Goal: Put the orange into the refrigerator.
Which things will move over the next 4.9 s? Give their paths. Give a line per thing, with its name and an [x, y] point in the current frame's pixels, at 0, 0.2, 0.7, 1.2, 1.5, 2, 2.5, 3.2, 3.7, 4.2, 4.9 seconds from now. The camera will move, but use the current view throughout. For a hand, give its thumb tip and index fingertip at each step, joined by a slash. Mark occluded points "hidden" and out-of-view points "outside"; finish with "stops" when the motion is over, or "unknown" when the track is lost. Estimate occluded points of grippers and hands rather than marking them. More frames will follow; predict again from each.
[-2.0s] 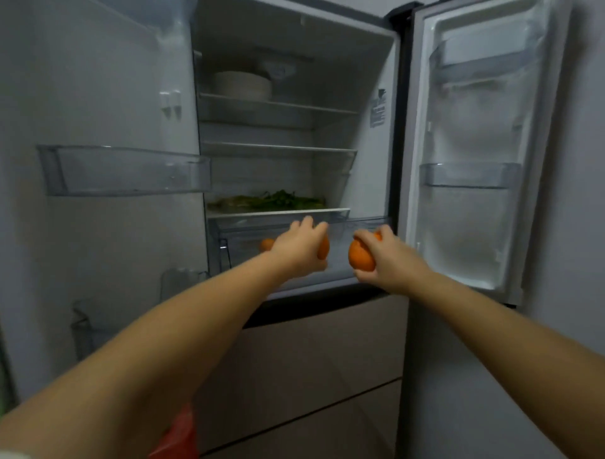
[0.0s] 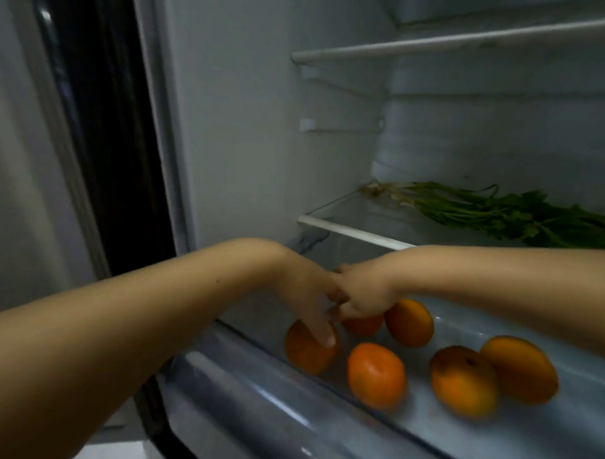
orange: [312, 346] [310, 329] [310, 329] hidden hidden hidden hidden hidden hidden hidden hidden
left hand: [342, 331]/[344, 291] [319, 279]/[328, 246] unknown
right hand: [321, 319]/[313, 289] [304, 283]/[300, 262] unknown

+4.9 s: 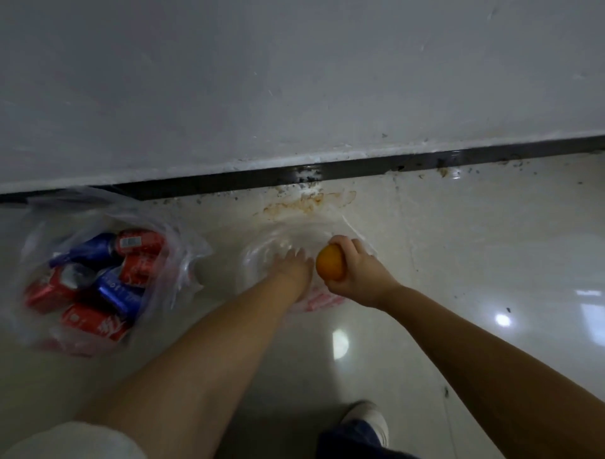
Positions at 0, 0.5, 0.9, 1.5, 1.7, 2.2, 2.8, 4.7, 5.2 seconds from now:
yellowish orange: [332, 263] [574, 330] hidden hidden hidden hidden hidden hidden hidden
left hand: [305, 284]/[308, 255] [356, 296]/[340, 286] unknown
right hand: [322, 283]/[327, 241] [525, 409]/[516, 242] unknown

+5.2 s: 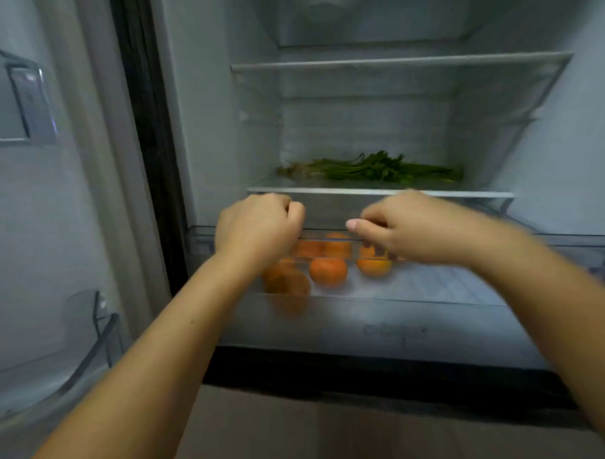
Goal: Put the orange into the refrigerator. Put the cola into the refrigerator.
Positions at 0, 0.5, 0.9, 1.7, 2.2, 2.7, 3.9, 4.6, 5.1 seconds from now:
clear plastic fridge drawer: [397, 293] [393, 268] [379, 243] [375, 236] [384, 238] [384, 238] hidden hidden hidden
left hand: [287, 196]/[278, 223] [299, 188]/[288, 214] [308, 182]/[301, 185] [319, 187]/[316, 172] [305, 220]/[298, 194] outside unknown
right hand: [340, 223]/[371, 247] [448, 197]/[455, 223] [414, 185]/[413, 178] [402, 188]/[403, 167] [393, 231]/[391, 192] outside unknown

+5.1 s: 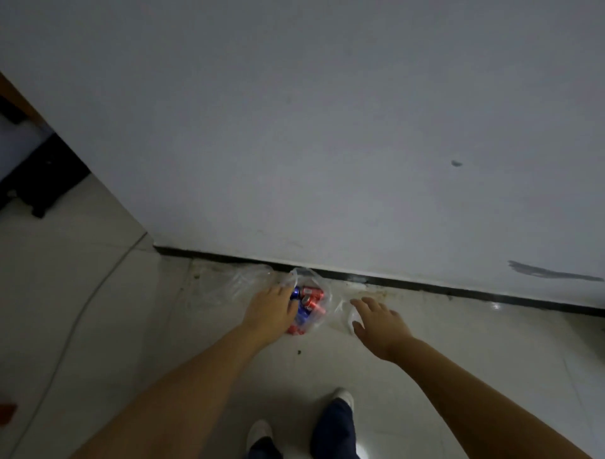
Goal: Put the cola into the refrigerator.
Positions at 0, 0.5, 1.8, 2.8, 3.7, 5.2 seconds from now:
red Coca-Cola can: [313, 305] [313, 305] [295, 299] [294, 303] [293, 310] outside
red Coca-Cola can: [313, 293] [313, 293] [310, 293] [307, 289] [310, 307] hidden
left hand: [296, 299]/[294, 285] [307, 314]/[307, 314] [290, 303]/[295, 289] [299, 303]/[295, 293] [290, 294]/[293, 300] outside
right hand: [351, 320]/[352, 296] [314, 311]/[312, 304] [313, 299]/[309, 287] [304, 295]/[307, 280] [304, 303]/[307, 305] unknown

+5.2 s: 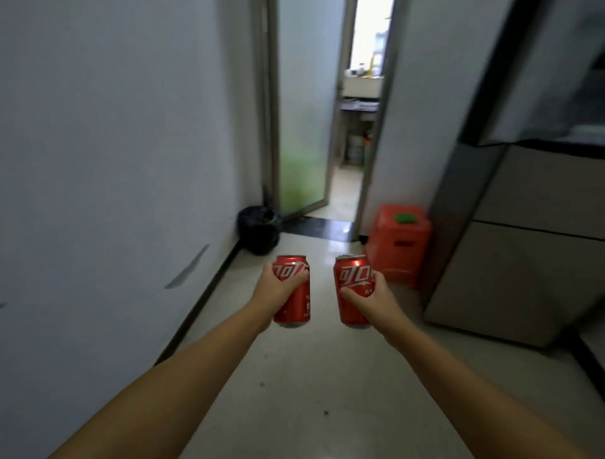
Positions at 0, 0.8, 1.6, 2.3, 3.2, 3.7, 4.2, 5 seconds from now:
red Coca-Cola can: [291, 290] outside outside [509, 98] [510, 119] [511, 119] [511, 119] hidden
red Coca-Cola can: [354, 290] outside outside [554, 93] [566, 109] [599, 104] hidden hidden
left hand: [307, 272]/[288, 263] outside outside [568, 75]/[543, 69] [567, 100]/[548, 79] [551, 149]/[536, 143] [585, 323]/[568, 329] outside
right hand: [340, 293]/[356, 276] outside outside [565, 89]/[570, 63] [583, 93]/[579, 70] [576, 155]/[560, 149] [558, 275]/[533, 269] outside

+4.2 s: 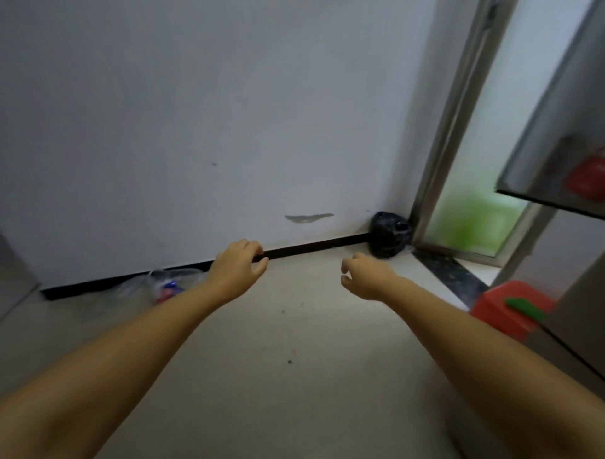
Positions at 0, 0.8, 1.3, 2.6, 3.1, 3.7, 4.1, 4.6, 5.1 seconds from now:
red Coca-Cola can: hidden hidden hidden [168, 299] [168, 299] [167, 301] [165, 312] [169, 299] [170, 303]
left hand: [265, 257]/[260, 255] [131, 265]/[128, 267] [114, 229]/[116, 228] [164, 293]/[163, 298] [147, 302]/[148, 304] [165, 299]/[165, 289] [168, 302]/[166, 293] [167, 302]/[167, 298] [167, 300]/[164, 303]
right hand: [340, 273]/[344, 267] [187, 257]/[189, 254] [156, 232]/[159, 232] [176, 310]/[168, 306] [169, 305]/[169, 309] [167, 304]/[168, 303] [165, 315]/[172, 311] [166, 299]/[174, 296] [168, 298]/[170, 302]

